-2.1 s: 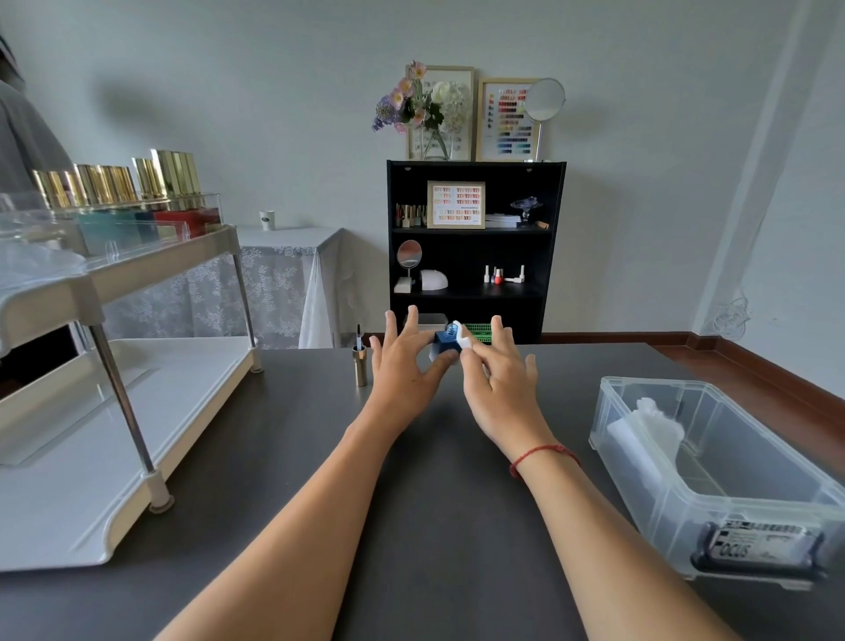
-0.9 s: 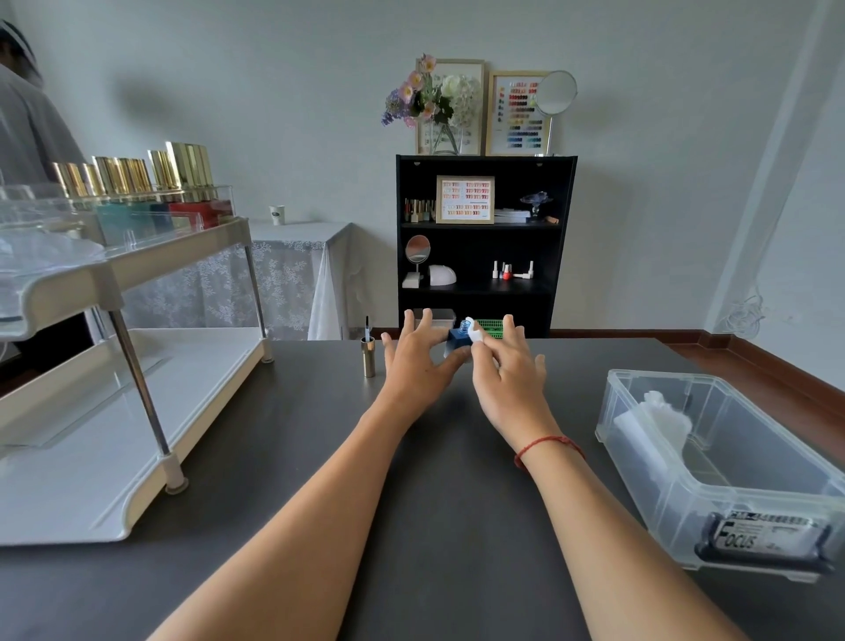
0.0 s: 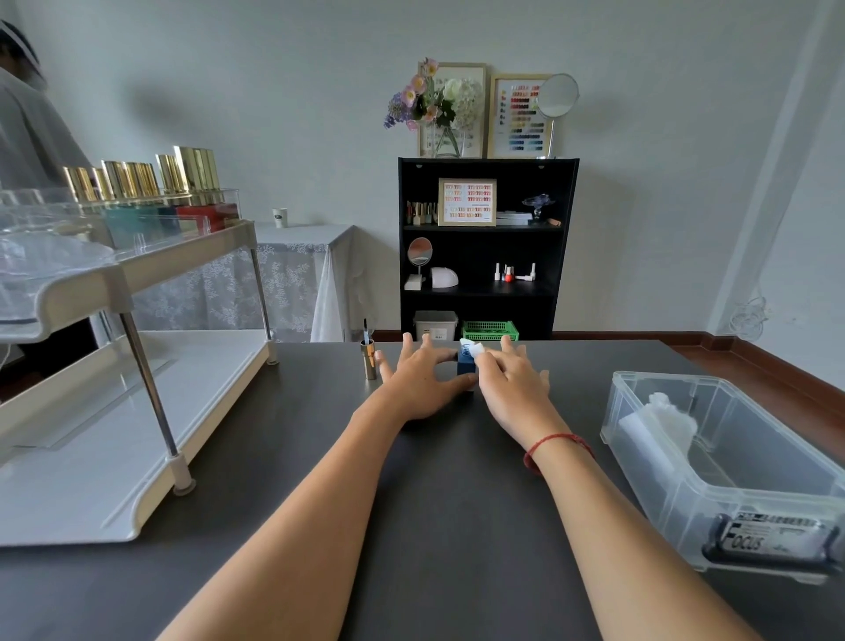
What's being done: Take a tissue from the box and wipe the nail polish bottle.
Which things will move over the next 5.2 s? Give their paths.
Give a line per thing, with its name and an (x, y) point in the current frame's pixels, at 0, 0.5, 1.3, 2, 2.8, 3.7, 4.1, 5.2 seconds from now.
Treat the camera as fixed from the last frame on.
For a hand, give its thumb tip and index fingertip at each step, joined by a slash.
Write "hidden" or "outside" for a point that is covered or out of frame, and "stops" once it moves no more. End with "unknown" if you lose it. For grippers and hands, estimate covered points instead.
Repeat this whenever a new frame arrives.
blue nail polish bottle: (466, 362) (462, 343) (461, 338) (455, 355) (466, 358) (464, 341) (466, 351) (466, 360)
white tissue: (473, 348) (476, 334) (476, 333) (471, 346) (476, 343) (480, 332) (481, 339) (472, 344)
left hand: (474, 373)/(465, 347) (473, 357)/(466, 330) (474, 352)/(464, 324) (468, 364)/(461, 350) (469, 364)/(471, 341) (474, 348)/(471, 332) (473, 356)/(471, 346) (473, 372)/(475, 354)
right hand: (482, 351)/(463, 376) (482, 345)/(468, 325) (484, 343)/(468, 328) (479, 352)/(459, 341) (484, 352)/(469, 337) (486, 342)/(472, 325) (486, 346)/(470, 342) (481, 348)/(461, 339)

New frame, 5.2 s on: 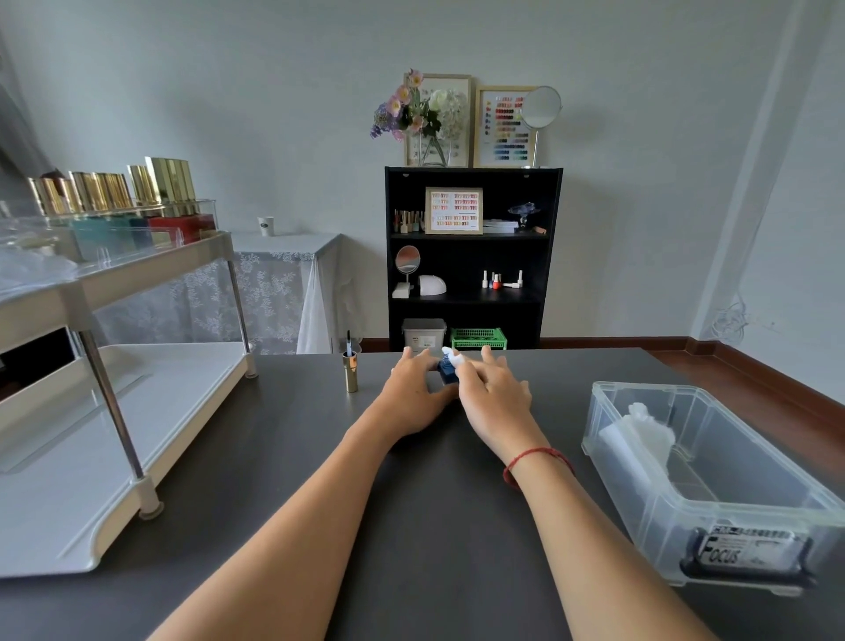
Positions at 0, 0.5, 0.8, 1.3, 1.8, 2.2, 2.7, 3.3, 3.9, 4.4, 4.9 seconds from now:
left hand: (455, 383)/(457, 365) (456, 375)/(442, 351) (458, 382)/(445, 367) (453, 381)/(447, 362) (457, 368)/(454, 357) (457, 367)/(455, 355) (458, 375)/(467, 361) (460, 376)/(465, 360) (462, 381)/(467, 367) (462, 374)/(462, 356) (456, 378)/(463, 361)
right hand: (462, 359)/(443, 350) (461, 358)/(453, 399) (464, 361)/(440, 377) (464, 361)/(441, 384) (469, 357)/(451, 348) (468, 351)/(458, 338) (454, 355)/(458, 343) (461, 353)/(457, 344) (462, 352)/(459, 340) (468, 341)/(458, 335) (454, 357)/(458, 342)

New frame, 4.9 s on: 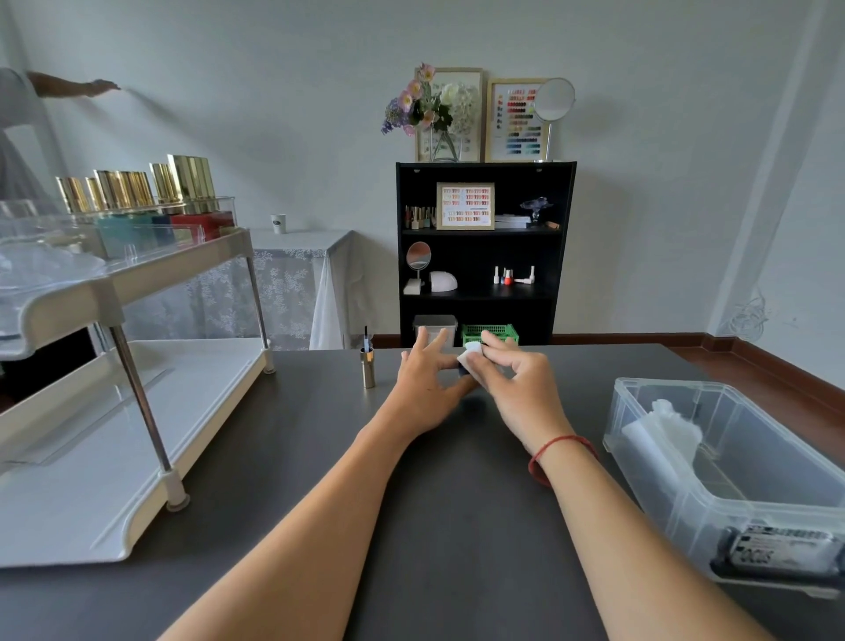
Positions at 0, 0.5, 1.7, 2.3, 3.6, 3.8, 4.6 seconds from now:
white tissue: (470, 355) (475, 352) (464, 351) (479, 352) (473, 344) (496, 329) (483, 330)
right hand: (472, 353)/(475, 338) (479, 346)/(480, 334) (465, 350)/(473, 334) (483, 343)/(478, 335) (480, 347)/(484, 336) (501, 333)/(505, 326) (494, 335)/(484, 325)

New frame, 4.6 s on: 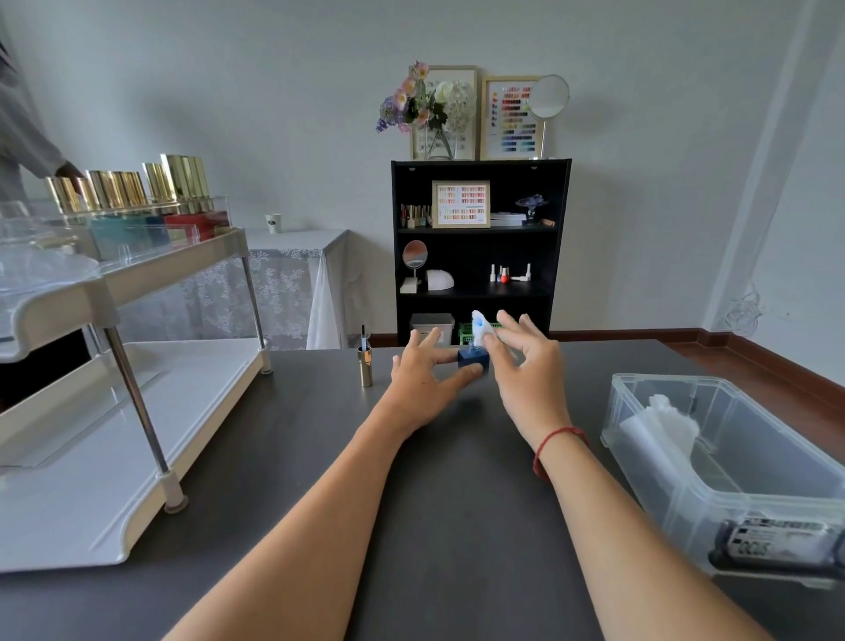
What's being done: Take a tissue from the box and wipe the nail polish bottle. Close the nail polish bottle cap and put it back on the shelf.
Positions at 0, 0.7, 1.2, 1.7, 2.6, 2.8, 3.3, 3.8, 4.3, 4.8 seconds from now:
blue nail polish bottle: (473, 359) (464, 358) (465, 361) (469, 371) (469, 376) (469, 373) (451, 380) stops
gold nail polish cap with brush: (364, 369) (364, 369) (364, 369) (364, 369) (364, 369) (364, 369) (378, 350) (388, 330) (409, 317) (450, 320)
white tissue: (481, 328) (468, 337) (469, 340) (504, 368) (542, 383) stops
left hand: (478, 364)/(476, 346) (477, 361)/(474, 345) (479, 365)/(476, 346) (473, 372)/(467, 355) (393, 311)/(363, 285) (390, 368)/(332, 344) (397, 349)/(395, 347) (414, 323)/(401, 322) (421, 301)/(398, 294) (440, 307)/(428, 286)
right hand: (491, 333)/(482, 323) (471, 341)/(473, 331) (474, 344)/(468, 342) (517, 354)/(517, 394) (462, 374)/(474, 334) (454, 376)/(465, 345) (439, 379)/(451, 343) (443, 378)/(449, 353) stops

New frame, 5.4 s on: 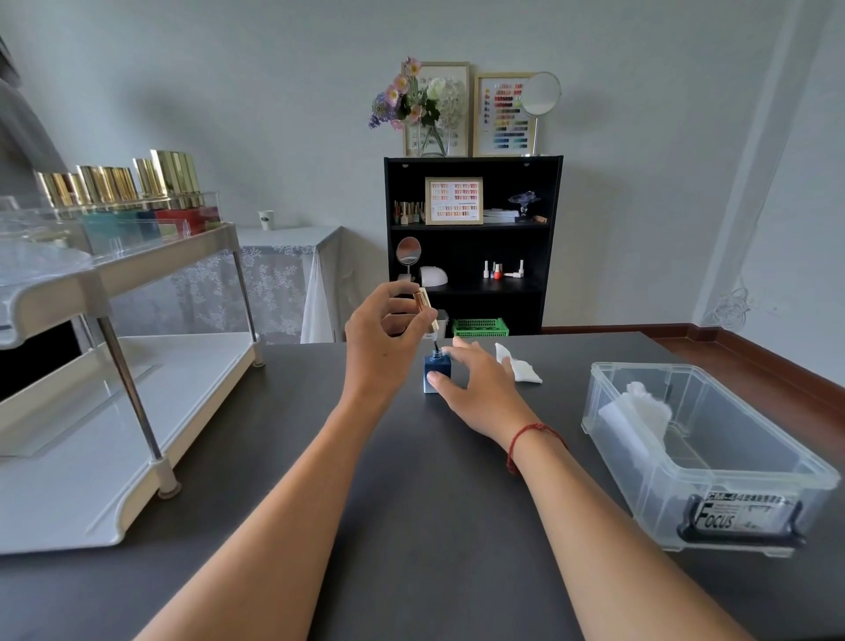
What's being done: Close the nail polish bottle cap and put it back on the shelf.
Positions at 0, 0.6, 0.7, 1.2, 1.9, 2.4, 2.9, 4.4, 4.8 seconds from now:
gold nail polish cap with brush: (426, 308) (437, 327) (437, 328) (435, 329) stops
left hand: (434, 308)/(423, 288) (444, 334)/(439, 304) (444, 336)/(432, 300) (440, 344)/(441, 337) (446, 345)/(436, 338) (438, 341)/(439, 335) (429, 339)/(441, 336) (436, 342)/(439, 337) (437, 344)/(437, 336)

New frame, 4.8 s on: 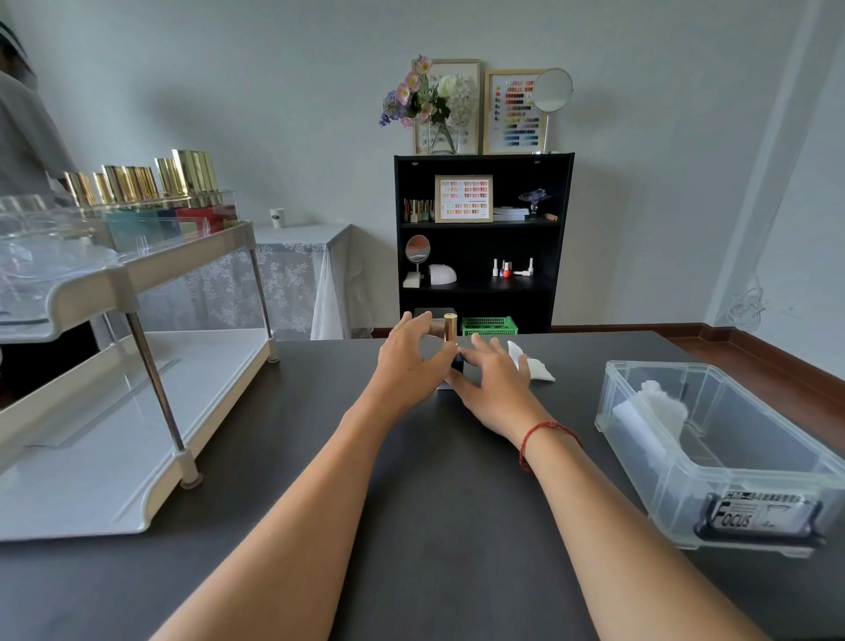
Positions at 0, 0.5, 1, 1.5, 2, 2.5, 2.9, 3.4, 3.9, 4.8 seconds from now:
blue nail polish bottle: (452, 369) (451, 368) (449, 368) (433, 363) (432, 369) (415, 346) (301, 97) (110, 125) (141, 175) (155, 171)
gold nail polish cap with brush: (450, 329) (450, 330) (449, 328) (432, 330) (432, 334) (415, 318) (295, 60) (94, 98) (129, 154) (136, 157)
left hand: (450, 341)/(451, 333) (461, 342)/(448, 335) (453, 342)/(464, 359) (440, 368)/(436, 341) (447, 373)/(435, 347) (433, 346)/(414, 332) (321, 94)/(309, 101) (137, 134)/(120, 123) (162, 172)/(142, 177) (132, 174)/(142, 174)
right hand: (444, 363)/(448, 344) (445, 364)/(444, 346) (448, 362)/(446, 343) (461, 380)/(457, 344) (453, 381)/(458, 386) (462, 368)/(463, 360) (376, 178)/(375, 189) (175, 159)/(215, 180) (169, 183)/(220, 180) (164, 181)/(218, 182)

